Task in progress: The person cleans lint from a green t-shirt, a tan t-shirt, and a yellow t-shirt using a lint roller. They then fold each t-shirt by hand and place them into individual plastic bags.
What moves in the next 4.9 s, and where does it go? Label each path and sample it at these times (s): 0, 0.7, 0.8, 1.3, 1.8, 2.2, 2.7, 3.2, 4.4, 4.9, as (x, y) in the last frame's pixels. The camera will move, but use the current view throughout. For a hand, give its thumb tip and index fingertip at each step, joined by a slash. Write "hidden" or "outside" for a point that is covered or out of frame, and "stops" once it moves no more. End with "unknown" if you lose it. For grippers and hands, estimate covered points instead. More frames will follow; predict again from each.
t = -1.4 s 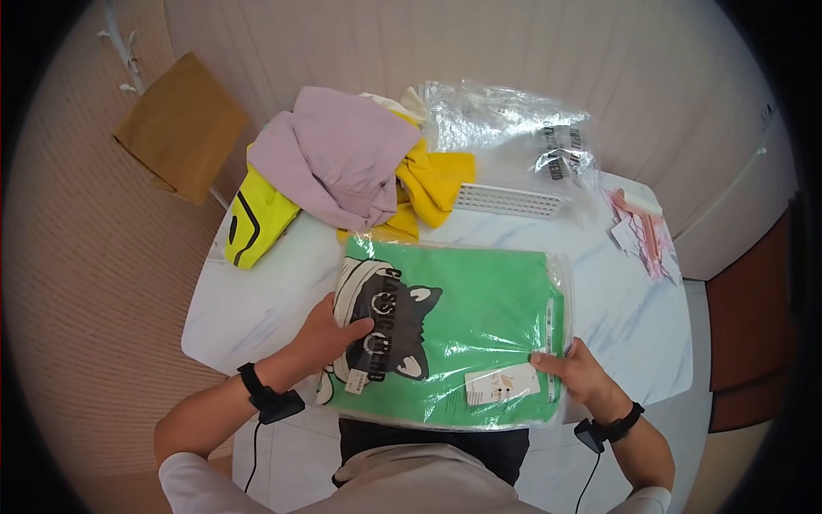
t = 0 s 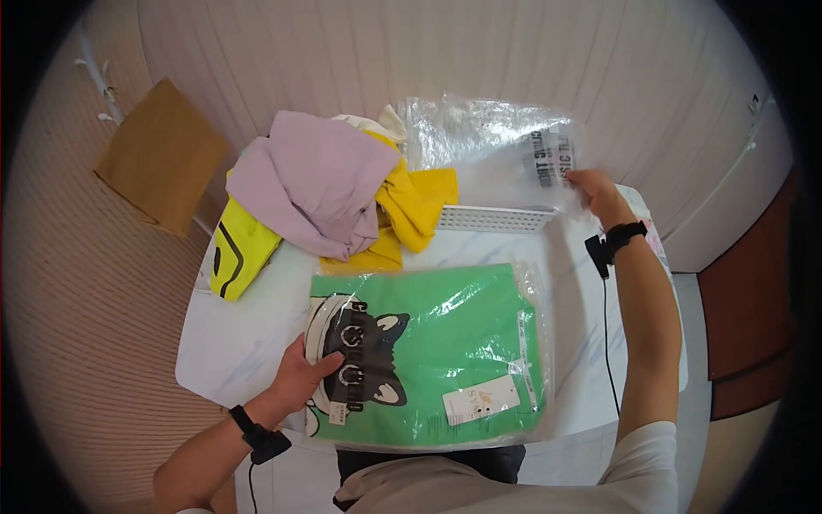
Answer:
bagged green t-shirt stack: (426, 356) (426, 354) (426, 354) (423, 360) (427, 369) (433, 358) (486, 188) (474, 184) (484, 181) (470, 185)
bunch of clear printed plastic bags: (491, 152) (500, 92) (503, 91) (498, 181) (425, 347) (432, 339) (494, 161) (483, 168) (408, 175) (409, 180)
left hand: (340, 357)/(336, 333) (341, 356)/(337, 335) (341, 356)/(337, 335) (342, 357)/(337, 336) (319, 335)/(340, 327) (347, 359)/(336, 329) (388, 166)/(378, 145) (416, 175)/(404, 161) (398, 207)/(398, 189) (400, 207)/(401, 188)
right hand: (565, 170)/(566, 176) (589, 31)/(585, 35) (605, 14)/(596, 18) (737, 152)/(703, 111) (543, 380)/(543, 367) (523, 377)/(516, 361) (612, 195)/(599, 188) (553, 189)/(553, 187) (540, 162)/(543, 164) (540, 148)/(546, 157)

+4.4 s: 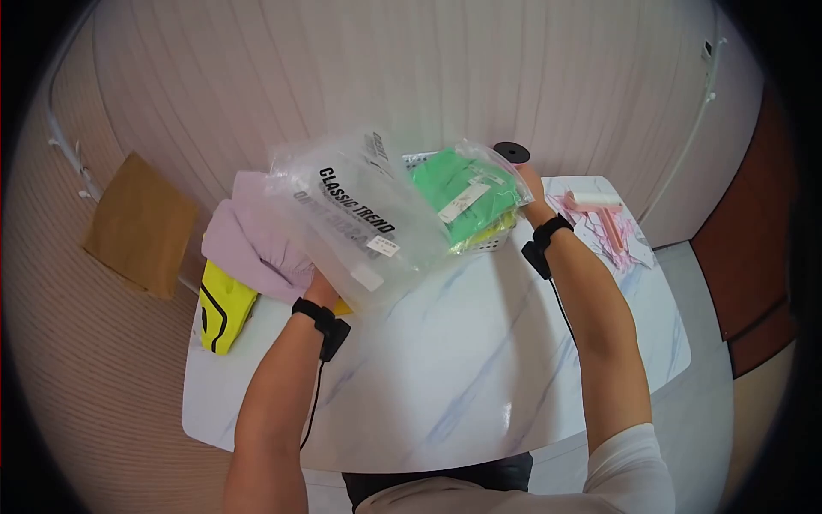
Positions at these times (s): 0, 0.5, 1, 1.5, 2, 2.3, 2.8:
bunch of clear printed plastic bags: (360, 216) (361, 220) (366, 219) (393, 211) (415, 210) (404, 231) (404, 231)
single clear printed plastic bag: hidden hidden (491, 104) (416, 92) (410, 52) (388, 93) (390, 223)
left hand: (357, 248)/(357, 229) (359, 247)/(359, 228) (360, 230)/(356, 211) (368, 199)/(350, 173) (478, 224)/(448, 209) (444, 274)/(431, 239) (406, 300)/(422, 292)
right hand: (495, 174)/(501, 175) (492, 160)/(501, 167) (486, 6)/(492, 10) unknown

